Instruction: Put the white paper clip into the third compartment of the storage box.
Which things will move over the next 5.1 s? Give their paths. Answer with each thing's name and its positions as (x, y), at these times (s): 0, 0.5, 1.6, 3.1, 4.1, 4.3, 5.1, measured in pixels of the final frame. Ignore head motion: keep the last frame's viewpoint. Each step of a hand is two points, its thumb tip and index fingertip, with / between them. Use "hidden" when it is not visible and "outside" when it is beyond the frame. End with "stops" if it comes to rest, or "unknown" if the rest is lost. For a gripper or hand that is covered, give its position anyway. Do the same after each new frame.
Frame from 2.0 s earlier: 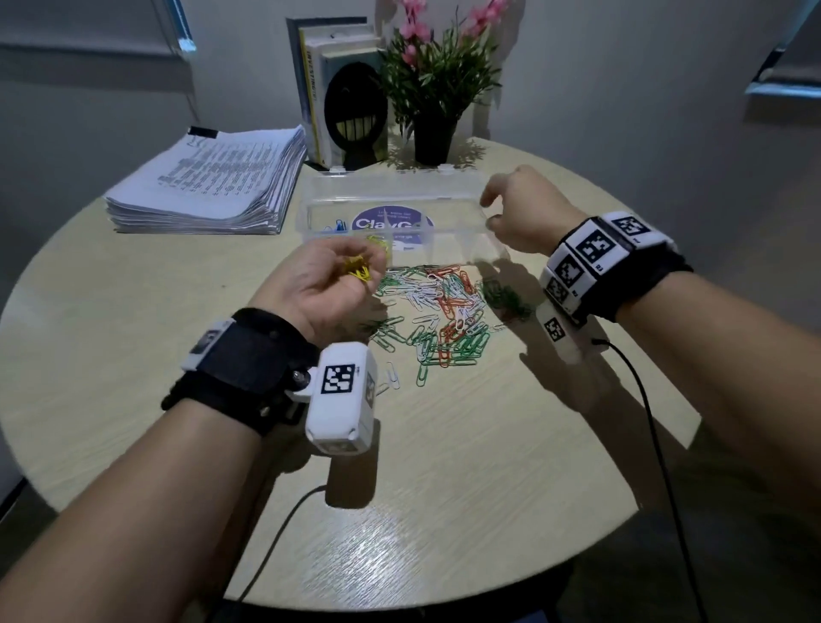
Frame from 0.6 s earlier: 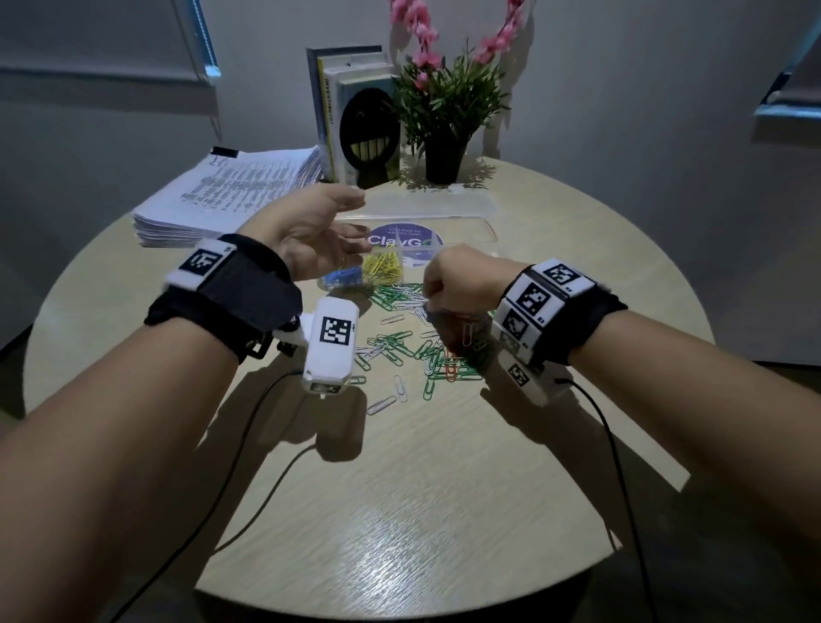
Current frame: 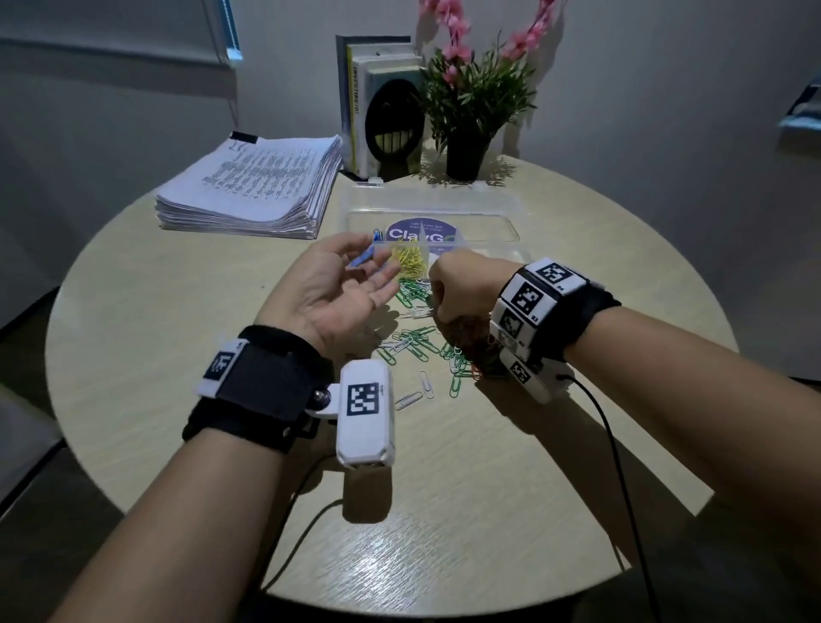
bunch of white paper clips: hidden (387, 288) (374, 295) (384, 298) (371, 297) stops
left hand: (375, 239)/(382, 243) (374, 261)/(415, 265) (360, 269)/(388, 264) (365, 271)/(401, 270) (356, 265)/(385, 264) (355, 266)/(386, 264) (362, 265)/(394, 261)
right hand: (439, 310)/(441, 301) (407, 273)/(399, 272) (451, 316)/(428, 307) (410, 261)/(402, 249) (439, 306)/(441, 304) (444, 314)/(440, 309) (384, 271)/(385, 266)

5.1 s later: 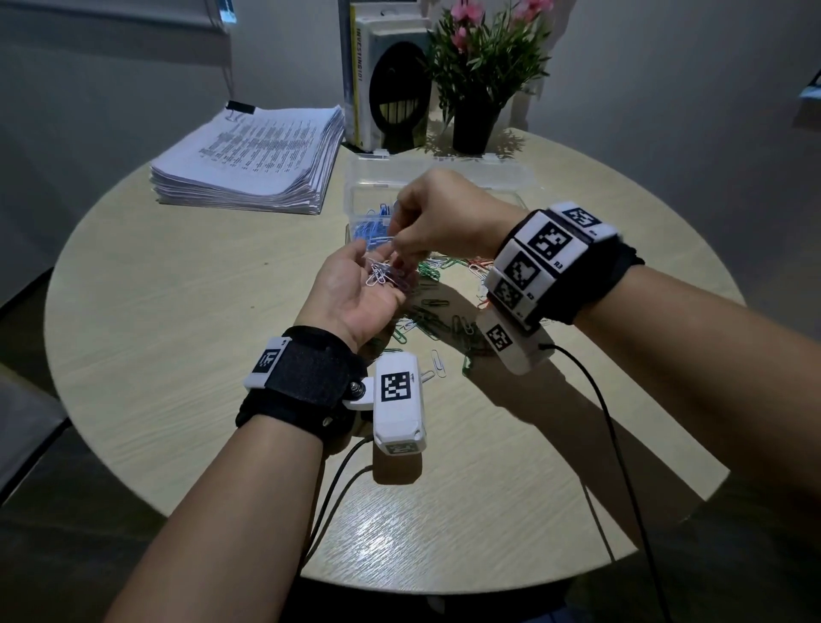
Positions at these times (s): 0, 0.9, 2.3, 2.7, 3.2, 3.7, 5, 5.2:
bunch of white paper clips: (382, 274) (348, 265) (323, 263) (328, 268) (337, 269) (345, 272) (321, 268) (324, 269)
white paper clip: (427, 376) (427, 376) (427, 376) (427, 376) (427, 376) (427, 376) (403, 384) (402, 382)
left hand: (370, 240)/(403, 236) (331, 238)/(355, 232) (307, 232)/(334, 228) (312, 237)/(339, 234) (321, 237)/(348, 236) (326, 242)/(357, 238) (308, 235)/(334, 237) (309, 236)/(335, 237)
right hand: (394, 246)/(395, 241) (410, 289)/(416, 283) (385, 298)/(391, 293) (403, 331)/(386, 310) (388, 298)/(397, 293) (368, 245)/(365, 234) (410, 379)/(402, 374) (411, 374)/(410, 374)

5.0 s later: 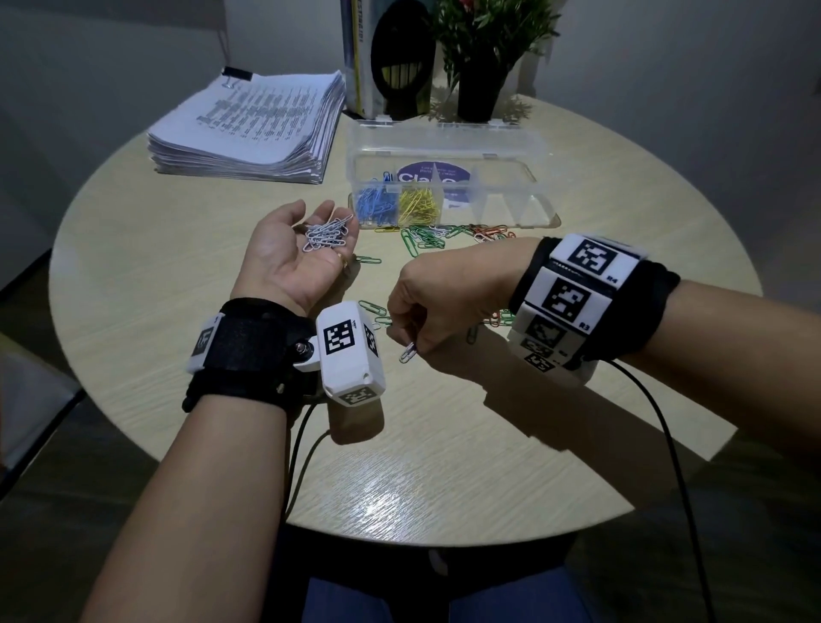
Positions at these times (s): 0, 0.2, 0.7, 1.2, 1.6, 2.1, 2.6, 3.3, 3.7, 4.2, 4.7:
bunch of white paper clips: (325, 235) (327, 236) (338, 240) (318, 233) (313, 236) (293, 237) (296, 238) (318, 239) (366, 233) (397, 234) (392, 239)
white paper clip: (408, 353) (406, 351) (375, 228) hidden hidden hidden hidden hidden hidden hidden hidden
left hand: (310, 201)/(337, 203) (312, 203)/(338, 203) (324, 203)/(353, 206) (298, 204)/(330, 197) (292, 203)/(324, 198) (271, 206)/(299, 199) (274, 206)/(304, 200) (297, 211)/(329, 203) (352, 204)/(371, 202) (385, 205)/(403, 203) (379, 209)/(400, 208)
right hand: (415, 345)/(408, 340) (416, 341)/(415, 340) (377, 233)/(386, 227) (380, 281)/(376, 278) (360, 327)/(361, 316) (349, 261)/(353, 247) (341, 266)/(358, 256) (344, 204)/(344, 210) (472, 259)/(457, 257) (482, 288)/(480, 278) (474, 271)/(472, 265)

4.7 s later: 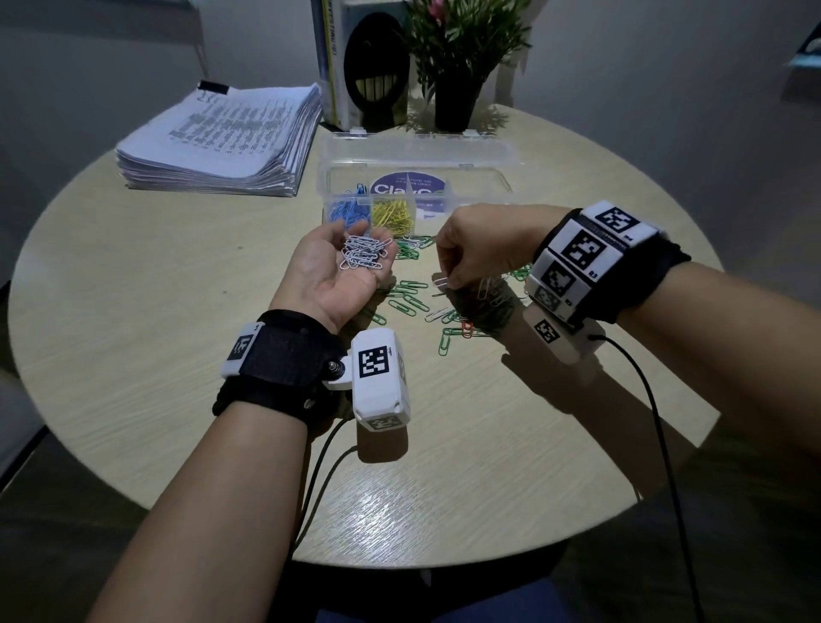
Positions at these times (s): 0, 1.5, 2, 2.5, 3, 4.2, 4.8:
bunch of white paper clips: (363, 252) (354, 252) (350, 250) (350, 249) (350, 250) (349, 252) (324, 245)
left hand: (349, 222)/(369, 221) (340, 224)/(363, 217) (333, 223)/(358, 216) (333, 222)/(358, 216) (332, 221)/(358, 215) (341, 224)/(361, 211) (307, 227)/(323, 212)
right hand: (446, 282)/(444, 276) (430, 232)/(401, 234) (430, 225)/(416, 229) (432, 236)/(420, 242) (408, 245)/(408, 243) (364, 198)/(354, 204) (401, 239)/(380, 245)

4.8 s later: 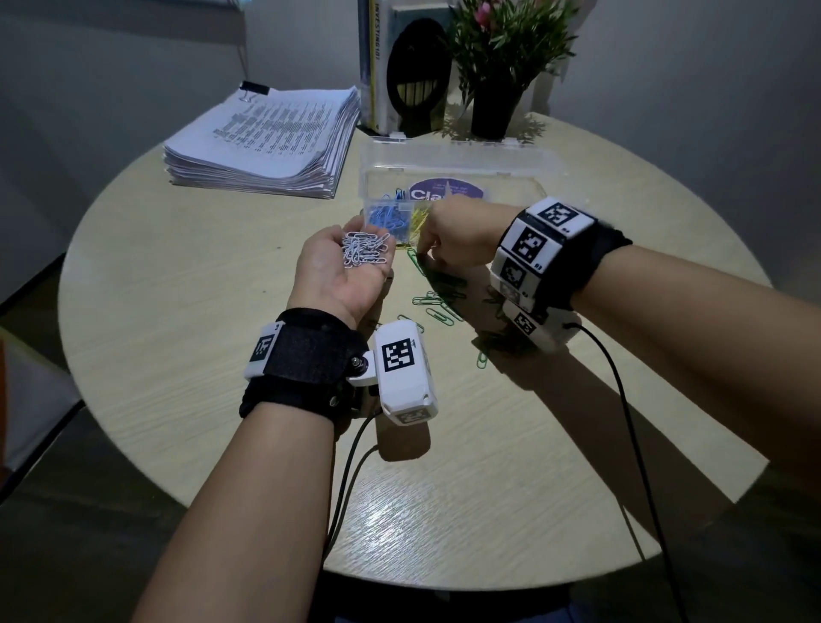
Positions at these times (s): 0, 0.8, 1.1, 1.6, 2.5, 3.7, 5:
bunch of white paper clips: (364, 249) (392, 255) (401, 258) (402, 258) (427, 265) (425, 267) (469, 262)
left hand: (348, 230)/(366, 216) (382, 231)/(400, 223) (391, 232)/(413, 224) (388, 233)/(412, 226) (421, 243)/(443, 236) (417, 242)/(443, 236) (456, 236)/(488, 231)
right hand: (441, 246)/(418, 251) (459, 266)/(469, 261) (492, 261)/(488, 259) (494, 270)/(504, 271) (503, 281)/(498, 273) (524, 299)/(524, 290) (547, 313)/(540, 306)

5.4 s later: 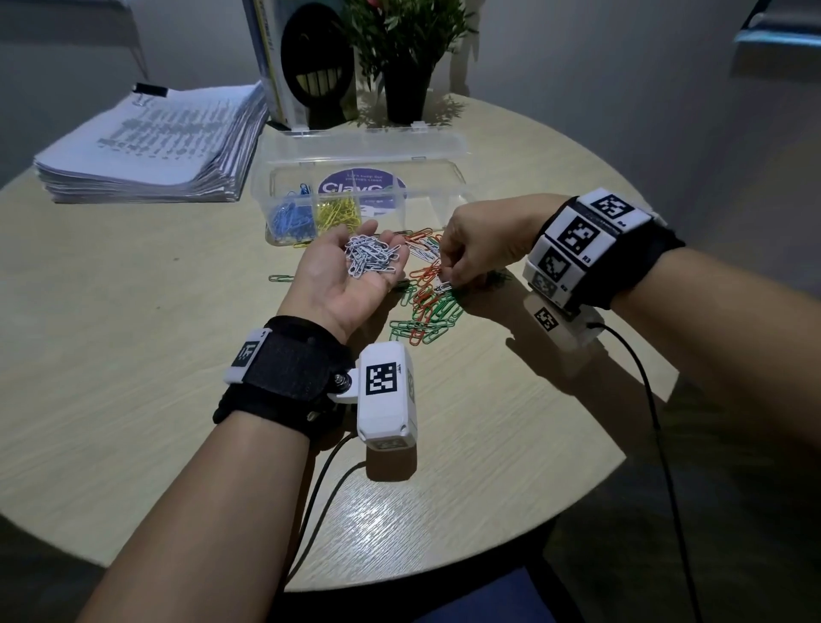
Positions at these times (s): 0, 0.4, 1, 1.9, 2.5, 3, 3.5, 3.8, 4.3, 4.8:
right hand: (444, 278)/(452, 282) (442, 263)/(441, 268) (445, 278)/(452, 271) (463, 277)/(450, 273) (477, 295)/(469, 285) (453, 283)/(449, 275) (467, 288)/(469, 284) (456, 251)/(448, 247) (403, 208)/(393, 204) (426, 261)/(433, 250)

